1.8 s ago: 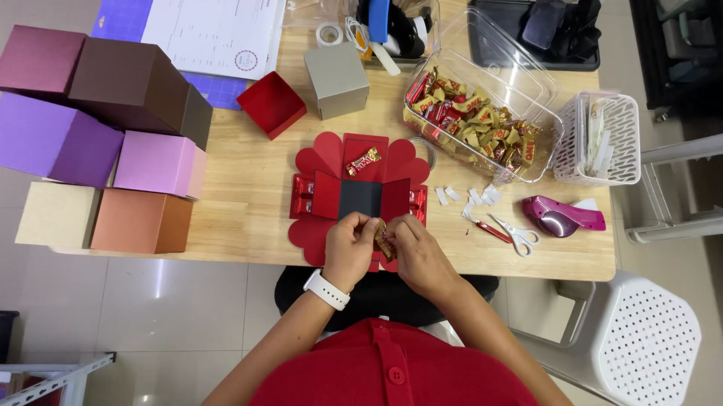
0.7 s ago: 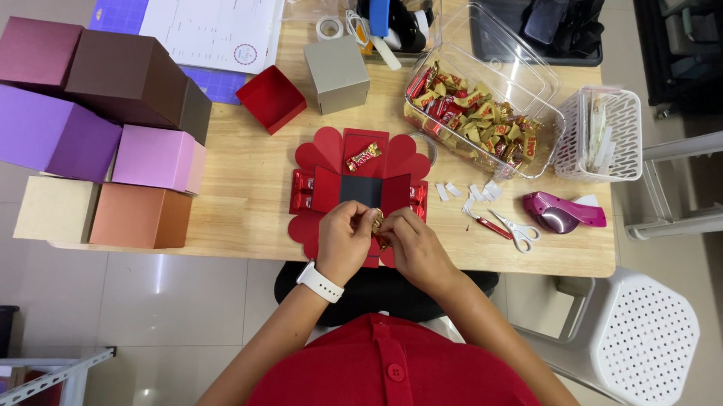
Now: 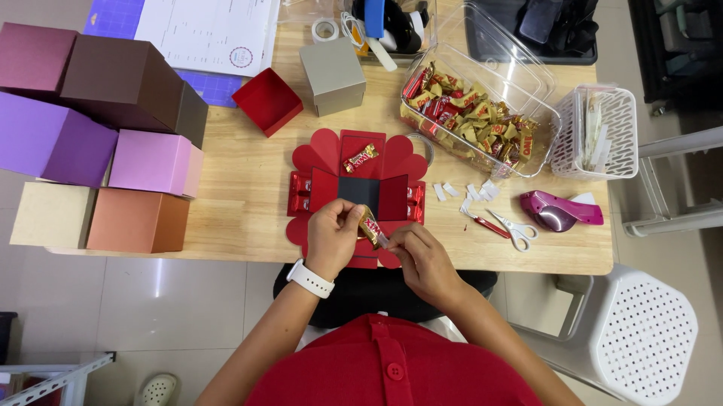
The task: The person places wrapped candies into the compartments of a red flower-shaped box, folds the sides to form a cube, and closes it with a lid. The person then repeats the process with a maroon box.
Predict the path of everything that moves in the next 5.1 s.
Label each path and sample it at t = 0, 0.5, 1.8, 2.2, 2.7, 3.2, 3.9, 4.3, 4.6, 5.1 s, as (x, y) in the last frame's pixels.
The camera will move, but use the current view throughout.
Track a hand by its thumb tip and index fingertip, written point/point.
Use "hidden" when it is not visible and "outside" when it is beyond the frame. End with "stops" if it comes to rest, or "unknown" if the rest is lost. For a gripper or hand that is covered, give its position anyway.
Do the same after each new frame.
gold Twix mini candy: (371, 229) (361, 222) (327, 230) stops
left hand: (362, 208)/(364, 216) (349, 202)/(349, 207) (309, 216)/(319, 223) (304, 218)/(313, 225) stops
right hand: (391, 245)/(390, 246) (395, 255)/(393, 257) (465, 208)/(460, 211) (482, 186)/(477, 190) (472, 204)/(474, 197) (480, 198)/(473, 193) (478, 201)/(474, 198) (478, 199)/(474, 194) (481, 198)/(477, 196) (478, 193)/(480, 191)

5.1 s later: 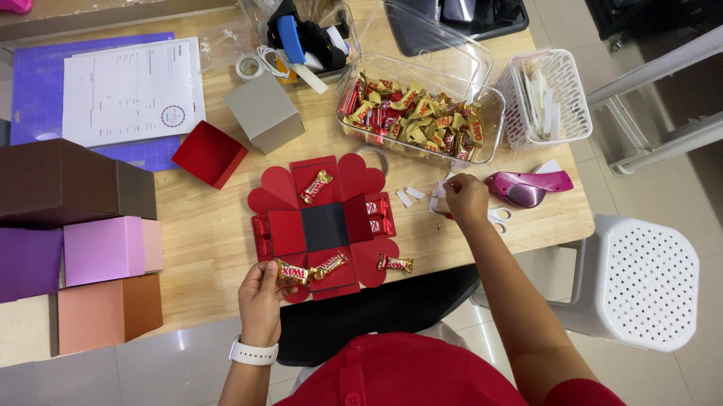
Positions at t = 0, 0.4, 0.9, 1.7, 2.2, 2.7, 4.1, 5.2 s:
white tape backing scraps: (429, 195) (442, 188) (448, 188) (449, 189) (443, 190) (443, 190) (443, 189) (452, 188)
right hand: (447, 185)/(448, 183) (413, 212)/(396, 187) (445, 200)/(446, 199) (441, 226)/(437, 224) (452, 190)/(447, 189) (447, 189)/(449, 188) (443, 182)/(452, 188) (413, 214)/(441, 226)

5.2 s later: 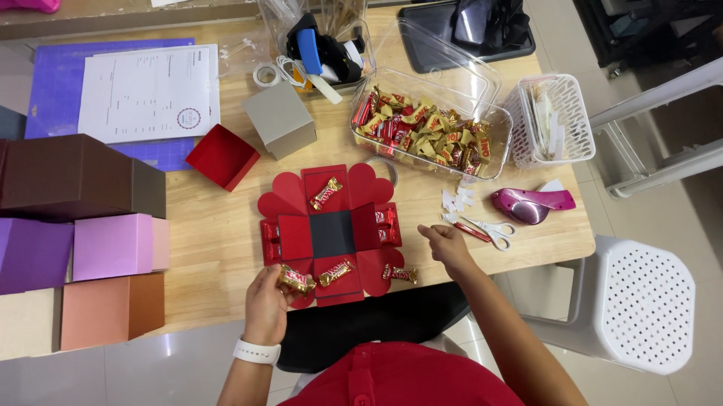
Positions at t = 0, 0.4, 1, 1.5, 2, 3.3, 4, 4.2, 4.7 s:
gold Twix mini candy: (296, 281) (275, 280) (277, 292) (258, 306) (285, 322) (323, 333) (322, 337) (323, 335) (326, 331)
white tape backing scraps: (456, 202) (456, 202) (456, 202) (456, 202) (452, 201) (449, 208) (447, 210) (454, 221) (454, 221)
left hand: (278, 264)/(282, 272) (261, 259)/(270, 264) (288, 259)/(292, 268) (269, 264)/(269, 279) (299, 285)/(292, 298) (340, 298)/(332, 316) (341, 299)/(333, 316) (321, 290)/(318, 282) (343, 305)/(340, 293)
right hand: (418, 227)/(446, 239) (446, 246)/(469, 248) (442, 228)/(463, 236) (471, 225)/(500, 231) (460, 209)/(457, 206) (454, 202)/(451, 209) (455, 204)/(447, 197) (453, 195)/(456, 167) (587, 271)/(488, 222)

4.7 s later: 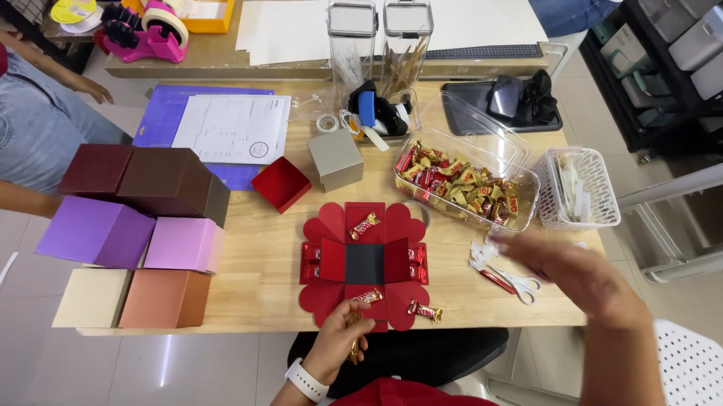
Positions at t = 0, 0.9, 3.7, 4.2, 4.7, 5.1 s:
gold Twix mini candy: (355, 344) (329, 330) hidden (366, 327) (348, 320) (343, 320)
left hand: (373, 321)/(371, 311) (342, 324)/(351, 289) unknown
right hand: (598, 280)/(516, 245) (619, 269)/(605, 196) (373, 380)/(355, 302) (449, 287)/(488, 225) (429, 293)/(436, 251) (432, 323)/(432, 305)

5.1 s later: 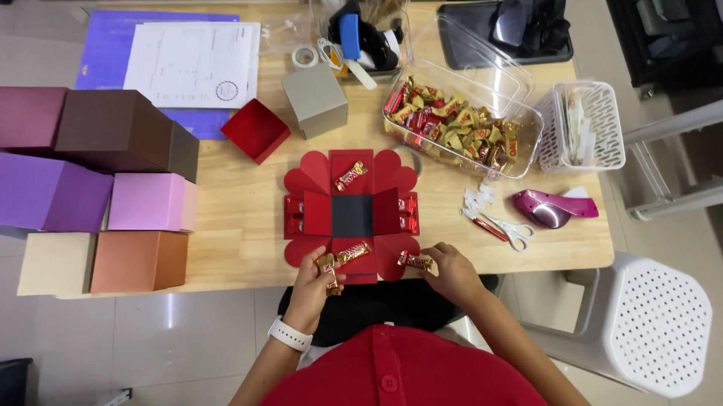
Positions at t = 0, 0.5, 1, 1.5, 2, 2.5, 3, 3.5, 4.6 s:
gold Twix mini candy: (329, 274) (336, 274) (355, 256) (348, 265) (379, 286) (451, 213) stops
gold Twix mini candy: (417, 262) (438, 235) (442, 223) (444, 228) (451, 235) stops
left hand: (334, 275)/(324, 248) (338, 271)/(331, 248) (356, 268)/(349, 235) (347, 263)/(350, 258) (379, 296)/(377, 281) (362, 308)/(363, 311) (351, 270)/(352, 265) (344, 269)/(336, 260) (337, 301)/(333, 299)
right hand: (420, 272)/(421, 254) (435, 245)/(443, 238) (453, 225)/(438, 225) (438, 236)/(442, 226) (380, 278)/(375, 263) (450, 215)/(459, 218) (460, 216)/(463, 212) (368, 250)/(367, 248) (412, 246)/(468, 194)

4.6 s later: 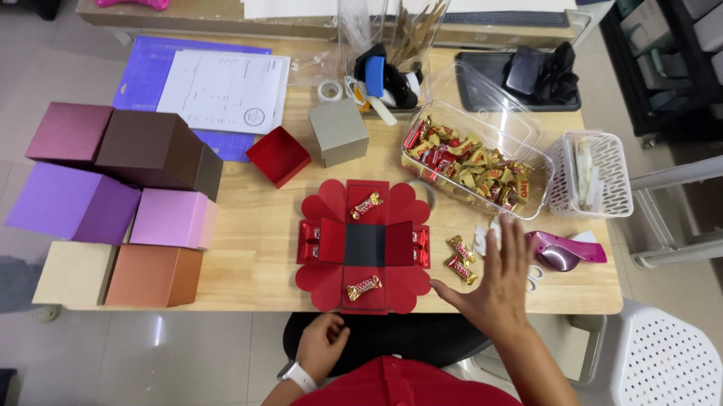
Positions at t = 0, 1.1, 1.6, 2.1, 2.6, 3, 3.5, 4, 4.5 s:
left hand: (346, 330)/(342, 326) (354, 331)/(354, 326) (370, 320)/(373, 280) (373, 314)/(370, 274) (345, 293)/(342, 294) (347, 291)/(345, 294) (350, 293)/(350, 296) (347, 300)/(345, 291) (363, 320)/(375, 281)
right hand: (430, 279)/(491, 234) (422, 303)/(431, 263) (412, 317)/(414, 278) (418, 317)/(413, 279) (377, 275)/(378, 275) (376, 274)/(377, 278) (373, 279)/(379, 279) (379, 283)/(382, 277) (427, 294)/(429, 285)

